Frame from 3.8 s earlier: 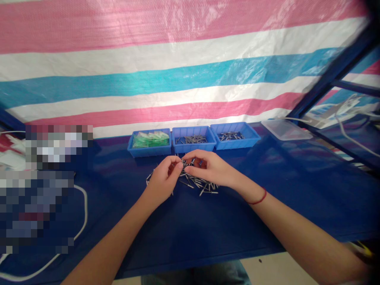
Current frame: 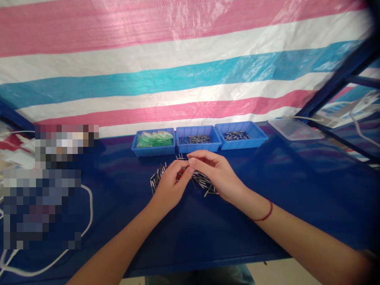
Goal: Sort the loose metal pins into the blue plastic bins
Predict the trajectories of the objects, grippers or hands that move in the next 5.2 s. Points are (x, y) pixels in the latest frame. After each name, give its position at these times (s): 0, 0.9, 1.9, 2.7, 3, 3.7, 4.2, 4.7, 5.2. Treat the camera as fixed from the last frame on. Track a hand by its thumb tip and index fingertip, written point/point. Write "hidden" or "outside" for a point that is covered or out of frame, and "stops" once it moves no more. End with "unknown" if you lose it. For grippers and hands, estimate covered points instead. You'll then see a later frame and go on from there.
left hand: (192, 169)/(195, 169) (184, 164)/(183, 161) (197, 181)/(197, 181) (188, 166)/(189, 163) (185, 165)/(186, 162) (204, 194)/(207, 190) (186, 169)/(187, 168) (182, 165)/(183, 155) (182, 163)/(183, 163)
right hand: (191, 162)/(188, 158) (194, 166)/(189, 165) (213, 140)/(209, 148) (192, 161)/(190, 161) (194, 164)/(188, 164) (230, 125)/(226, 133) (197, 156)/(198, 169) (189, 165)/(193, 175) (188, 167)/(188, 171)

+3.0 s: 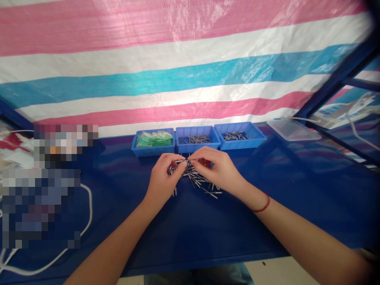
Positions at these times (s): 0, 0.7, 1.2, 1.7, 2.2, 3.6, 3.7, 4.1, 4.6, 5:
left hand: (184, 164)/(185, 162) (203, 193)/(206, 190) (185, 168)/(186, 168) (182, 164)/(182, 155) (181, 162)/(182, 163) (201, 186)/(203, 182) (207, 194)/(208, 187) (210, 190)/(208, 190) (185, 164)/(184, 156) (183, 162)/(184, 162)
right hand: (193, 164)/(188, 164) (229, 126)/(225, 133) (196, 155)/(197, 168) (188, 165)/(192, 175) (187, 166)/(187, 171) (241, 123)/(247, 119) (238, 125)/(244, 118) (213, 141)/(212, 138) (190, 167)/(189, 171) (191, 165)/(187, 166)

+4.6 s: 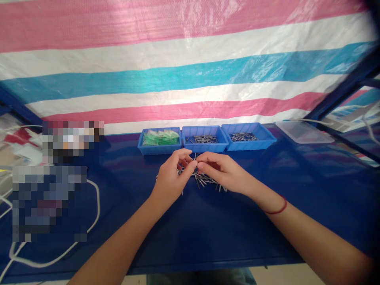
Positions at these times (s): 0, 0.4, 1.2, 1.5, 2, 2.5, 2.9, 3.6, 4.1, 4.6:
metal pin: (195, 158) (195, 159) (205, 154) (245, 120) hidden hidden hidden hidden hidden hidden
metal pin: hidden hidden hidden hidden hidden (194, 164) (195, 159) (195, 157) (242, 126) hidden
left hand: (193, 163)/(192, 154) (192, 161)/(192, 160) (192, 163)/(193, 162) (194, 167)/(194, 164) (197, 180)/(193, 180) (191, 169)/(191, 170) (193, 163)/(190, 162) (192, 162)/(190, 161) (197, 168)/(197, 164) (201, 182)/(190, 181)
right hand: (199, 166)/(197, 170) (200, 164)/(195, 165) (211, 152)/(212, 160) (256, 121)/(248, 123) (224, 141)/(219, 137) (196, 169)/(201, 177) (197, 161)/(196, 168) (200, 161)/(201, 160) (244, 127)/(243, 126) (231, 135)/(227, 135)

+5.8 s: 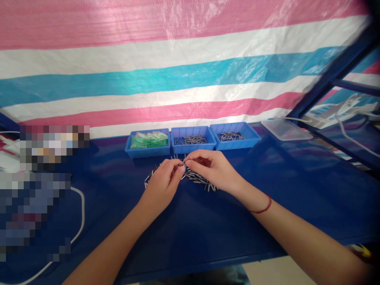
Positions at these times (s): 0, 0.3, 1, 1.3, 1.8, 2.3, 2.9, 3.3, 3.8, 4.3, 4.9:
metal pin: hidden hidden hidden hidden (183, 163) (182, 165) (231, 120) hidden hidden hidden hidden
left hand: (182, 168)/(185, 167) (182, 168)/(182, 167) (185, 180)/(184, 177) (184, 178)/(182, 178) (181, 168)/(182, 168) (184, 169)/(184, 169) (184, 172)/(185, 163) (192, 180)/(194, 175) (183, 170)/(185, 170) (181, 167)/(181, 165) (181, 167)/(182, 163)
right hand: (186, 164)/(184, 165) (188, 164)/(184, 164) (234, 122)/(227, 128) (213, 135)/(210, 140) (186, 163)/(185, 163) (189, 165)/(185, 166) (234, 126)/(231, 133) (216, 135)/(216, 137) (198, 166)/(192, 163) (187, 173)/(188, 178) (192, 167)/(193, 166)

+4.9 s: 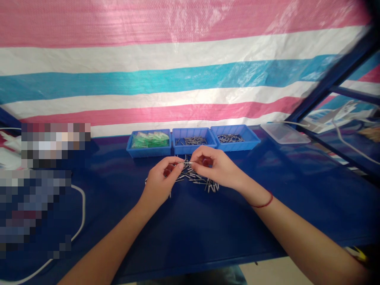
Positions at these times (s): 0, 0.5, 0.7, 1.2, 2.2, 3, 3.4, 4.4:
metal pin: (188, 163) (194, 153) (228, 124) hidden hidden hidden hidden hidden
metal pin: hidden hidden hidden hidden (182, 164) (231, 131) hidden hidden
left hand: (182, 167)/(183, 163) (184, 168)/(184, 161) (184, 174)/(187, 175) (187, 175)/(186, 176) (184, 168)/(182, 167) (182, 169)/(183, 163) (179, 179)/(178, 177) (177, 160)/(174, 154)
right hand: (193, 167)/(194, 166) (203, 151)/(206, 160) (235, 127)/(233, 131) (209, 145)/(206, 143) (190, 165)/(185, 165) (234, 129)/(234, 141) (215, 139)/(215, 145) (182, 175)/(182, 173)

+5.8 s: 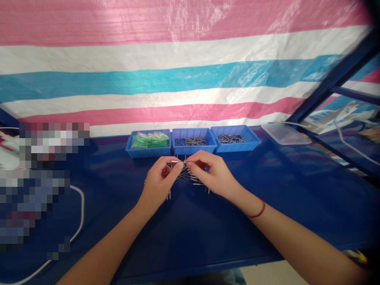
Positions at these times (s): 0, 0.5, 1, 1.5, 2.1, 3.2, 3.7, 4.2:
metal pin: (179, 162) (236, 134) hidden hidden hidden hidden hidden hidden
metal pin: hidden hidden hidden (182, 168) (180, 167) (243, 120) hidden hidden
left hand: (181, 165)/(180, 165) (180, 167)/(180, 165) (178, 178)/(177, 176) (178, 171)/(178, 171) (183, 172)/(185, 169) (181, 173)/(179, 171) (177, 177)/(175, 178) (177, 168)/(177, 171)
right hand: (189, 165)/(185, 168) (242, 132)/(240, 137) (209, 147)/(208, 150) (190, 169)/(186, 169) (189, 167)/(185, 169) (250, 125)/(246, 130) (231, 133)/(229, 132) (191, 167)/(187, 168)

